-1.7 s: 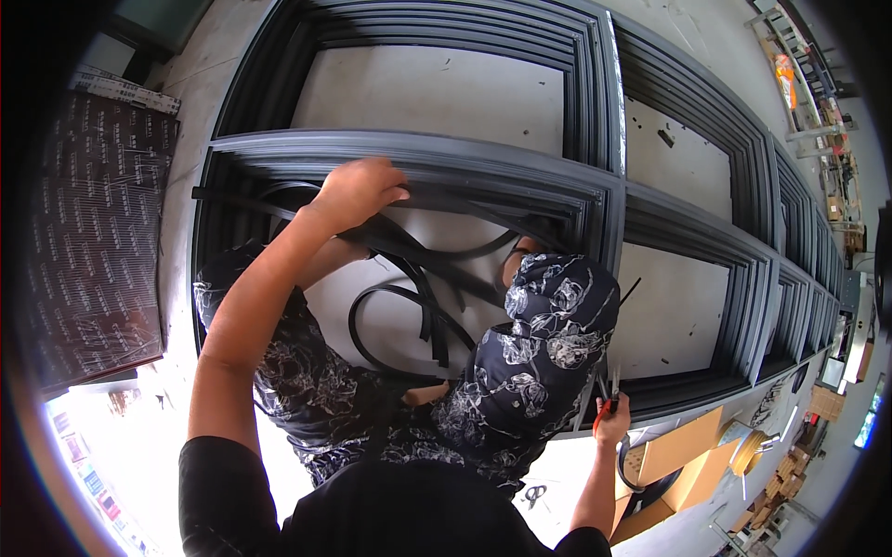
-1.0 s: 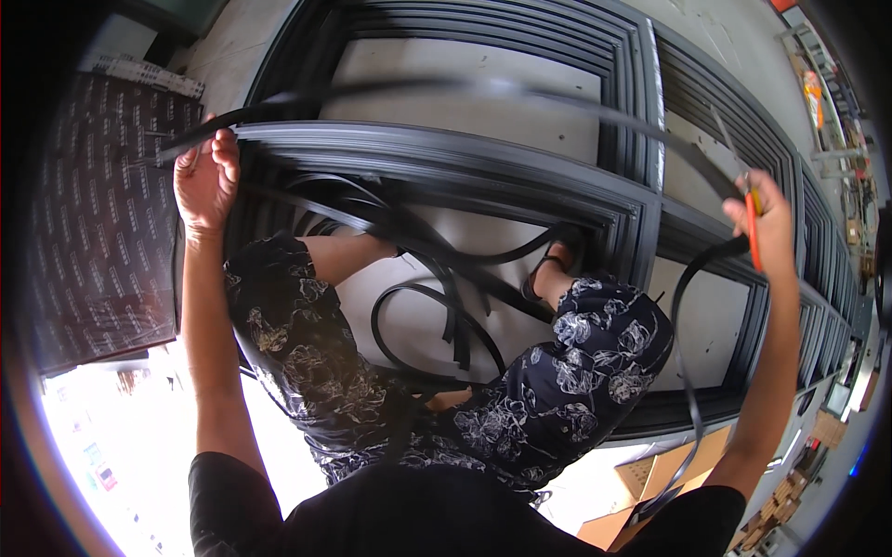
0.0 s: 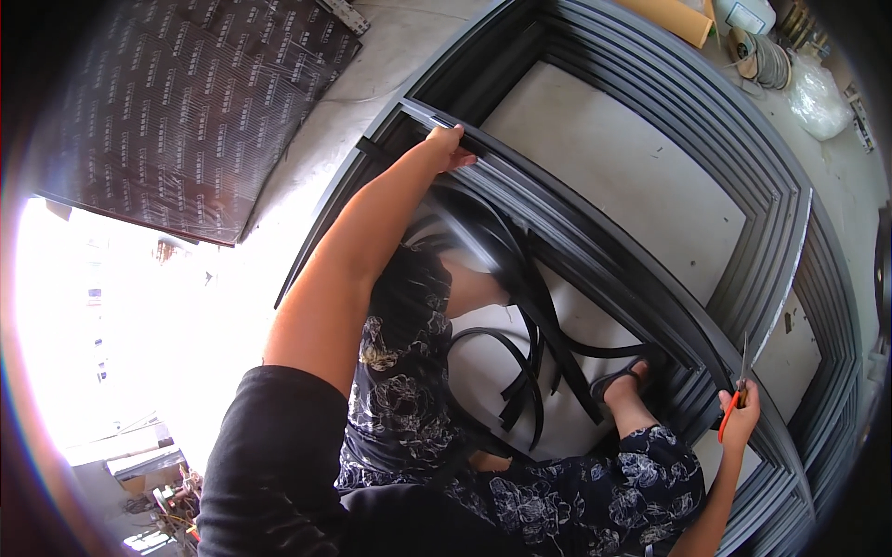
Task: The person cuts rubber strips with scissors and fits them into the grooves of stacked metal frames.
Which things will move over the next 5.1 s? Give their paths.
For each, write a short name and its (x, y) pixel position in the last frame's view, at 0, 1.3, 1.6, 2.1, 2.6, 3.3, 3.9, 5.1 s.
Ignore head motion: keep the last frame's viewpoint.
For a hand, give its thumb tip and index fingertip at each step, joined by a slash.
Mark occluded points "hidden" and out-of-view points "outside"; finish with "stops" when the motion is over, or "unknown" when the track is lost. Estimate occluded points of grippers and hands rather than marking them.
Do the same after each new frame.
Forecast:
orange-handled scissors: (737, 393) (711, 393) (735, 384) (739, 381) (738, 391) (732, 384) (735, 383) (733, 397)
long black rubber strip: (613, 237) (602, 256) (623, 268) (631, 266) (636, 271) (635, 267) (638, 264) (674, 328)
left hand: (461, 126)/(464, 142) (444, 135)/(447, 140) (431, 125)/(440, 132) (423, 124)/(430, 132) (426, 125)/(434, 133) (415, 123)/(422, 131) (413, 122)/(419, 130) (495, 135)/(480, 122)
right hand: (724, 395)/(739, 383) (701, 390)/(717, 369) (724, 391)/(742, 378) (731, 387)/(746, 375) (733, 393)/(748, 381) (725, 391)/(743, 380) (728, 390)/(743, 379) (721, 405)/(737, 381)

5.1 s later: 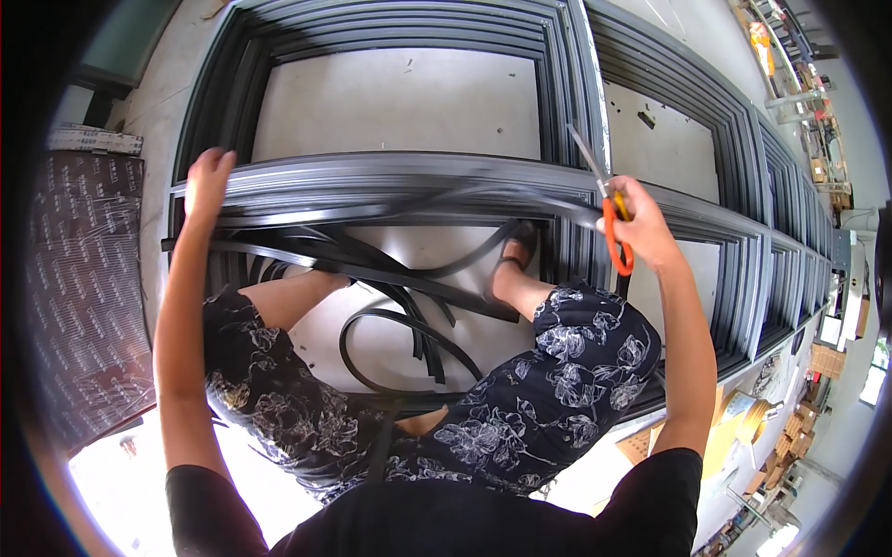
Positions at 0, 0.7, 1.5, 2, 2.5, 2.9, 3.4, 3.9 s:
orange-handled scissors: (610, 206) (486, 309) (454, 406) (455, 402) (456, 408) (452, 419) (670, 359) (653, 387)
long black rubber strip: (488, 188) (476, 324) (476, 332) (480, 329) (497, 326) (513, 327) (496, 237) (483, 193)
left hand: (230, 156)/(220, 155) (476, 345)/(481, 334) (420, 356)/(418, 356) (425, 356)/(424, 356) (422, 352)/(429, 347) (469, 347)/(456, 358) (419, 221)/(414, 213) (382, 135)/(385, 141)
right hand: (603, 222)/(602, 189) (491, 336)/(481, 294) (443, 418)/(441, 399) (440, 409)/(438, 393) (440, 419)/(444, 406) (439, 439)/(446, 426) (661, 351)/(674, 342) (652, 375)/(662, 372)

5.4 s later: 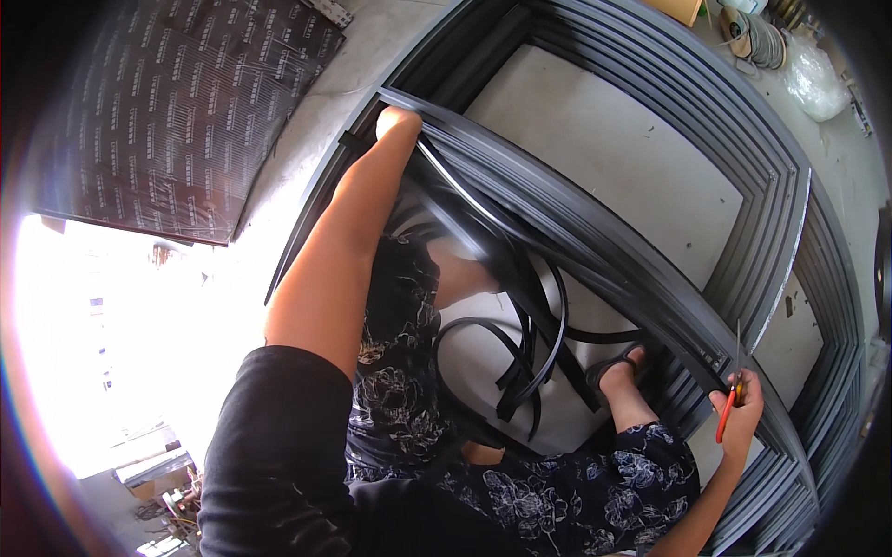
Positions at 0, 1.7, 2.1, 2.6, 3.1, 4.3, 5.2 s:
orange-handled scissors: (734, 387) (726, 355) (741, 368) (741, 360) (740, 358) (643, 413) (550, 469)
long black rubber strip: (592, 237) (610, 238) (630, 252) (630, 248) (627, 244) (611, 417) (612, 387)
left hand: (407, 117)/(404, 120) (386, 118)/(394, 119) (391, 110)/(398, 118) (385, 108)/(391, 116) (386, 107)/(391, 115) (587, 420)/(605, 385) (533, 367)/(529, 358)
right hand: (715, 394)/(734, 374) (715, 366)/(732, 349) (726, 375)/(744, 362) (733, 366)/(746, 356) (733, 364)/(747, 353) (630, 432)/(645, 411) (542, 478)/(542, 460)

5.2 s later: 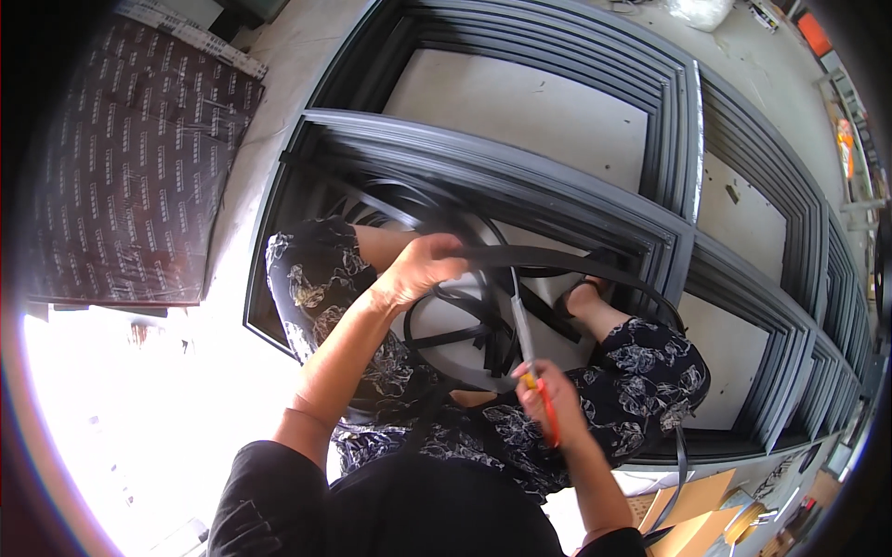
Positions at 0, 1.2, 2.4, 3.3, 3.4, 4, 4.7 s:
orange-handled scissors: (532, 376) (497, 368) (642, 315) (683, 329) (687, 333) (612, 473) hidden
long black rubber strip: (551, 259) (557, 302) (582, 191) (674, 247) (679, 250) (681, 460) (681, 460)
left hand: (470, 268)/(465, 265) (477, 302)/(484, 277) (508, 99)/(522, 91) (439, 276)/(439, 276) (441, 278)/(441, 278) (450, 283)/(452, 285) (454, 286)/(455, 285)
right hand: (527, 386)/(522, 371) (476, 368)/(486, 372) (635, 301)/(654, 280) (671, 321)/(683, 327) (673, 324)/(685, 330) (609, 464)/(619, 473) (727, 387)/(736, 380)

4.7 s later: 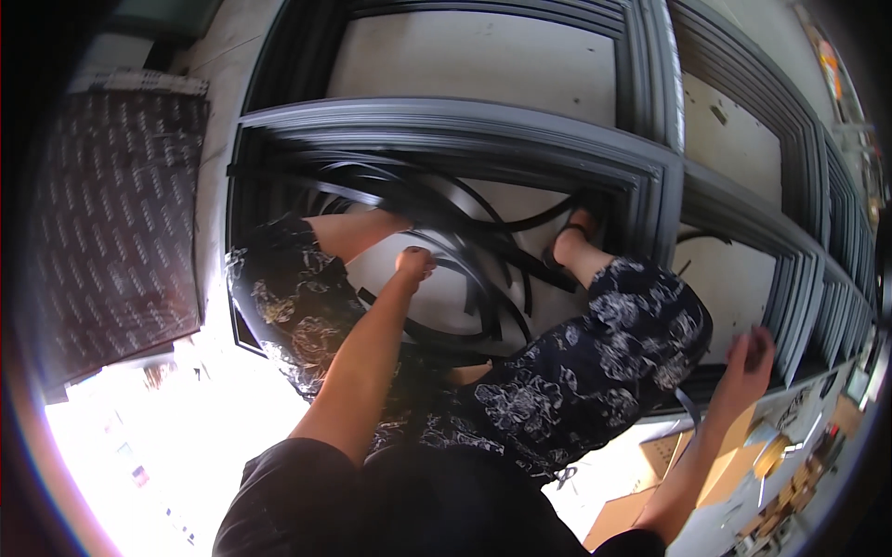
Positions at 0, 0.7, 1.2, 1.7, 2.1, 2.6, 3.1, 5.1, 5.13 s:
bundle of cut black rubber strips: (443, 220) (434, 214) (405, 206) (383, 205) (388, 221) (393, 219) (401, 220) (371, 212) (373, 212)
left hand: (426, 252)/(428, 251) (433, 233)/(433, 238) (328, 197)/(334, 204) (343, 218)/(347, 224) (344, 214)/(376, 220) (356, 221)/(376, 225) (372, 227)/(390, 228) (362, 225)/(379, 225) (367, 226)/(378, 225)
right hand: (731, 341)/(741, 332) (474, 241)/(477, 215) (436, 224)/(444, 211) (441, 211)/(437, 202) (392, 251)/(387, 203) (428, 212)/(442, 187) (444, 193)/(439, 187) (378, 259)/(378, 208) (379, 272)/(378, 215)

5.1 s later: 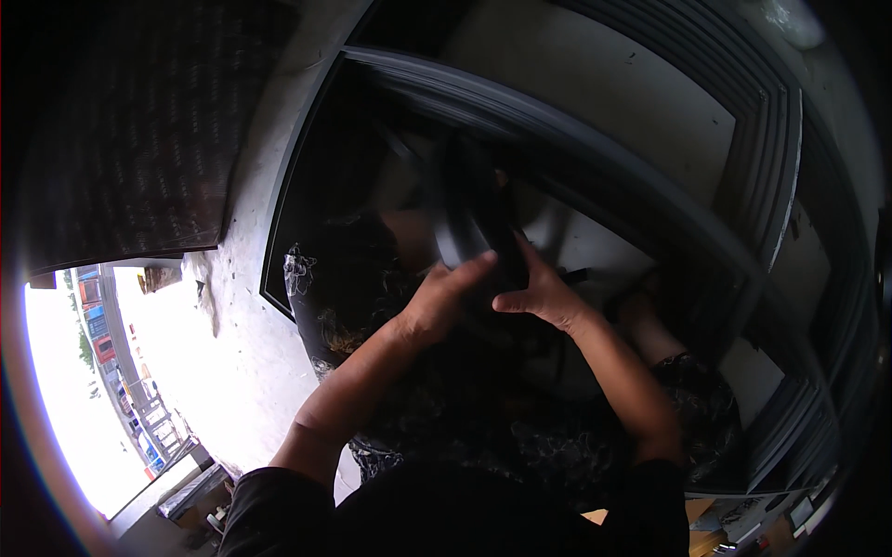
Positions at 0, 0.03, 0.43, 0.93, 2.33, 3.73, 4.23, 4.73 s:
bundle of cut black rubber strips: (477, 223) (477, 223) (492, 219) (509, 303) (556, 91) (493, 112) (511, 141) (504, 111)
left hand: (485, 253)/(487, 246) (490, 256)/(486, 244) (477, 226)/(478, 211) (428, 204)/(497, 174) (388, 50)/(400, 62) (435, 43)/(427, 55) (428, 46)/(421, 54) (437, 42)/(432, 53)
right hand: (498, 306)/(493, 227) (491, 317)/(490, 235) (485, 300)/(493, 242) (575, 467)/(553, 386) (623, 168)/(624, 151) (531, 131)/(536, 143) (652, 219)/(662, 228) (507, 97)/(519, 101)

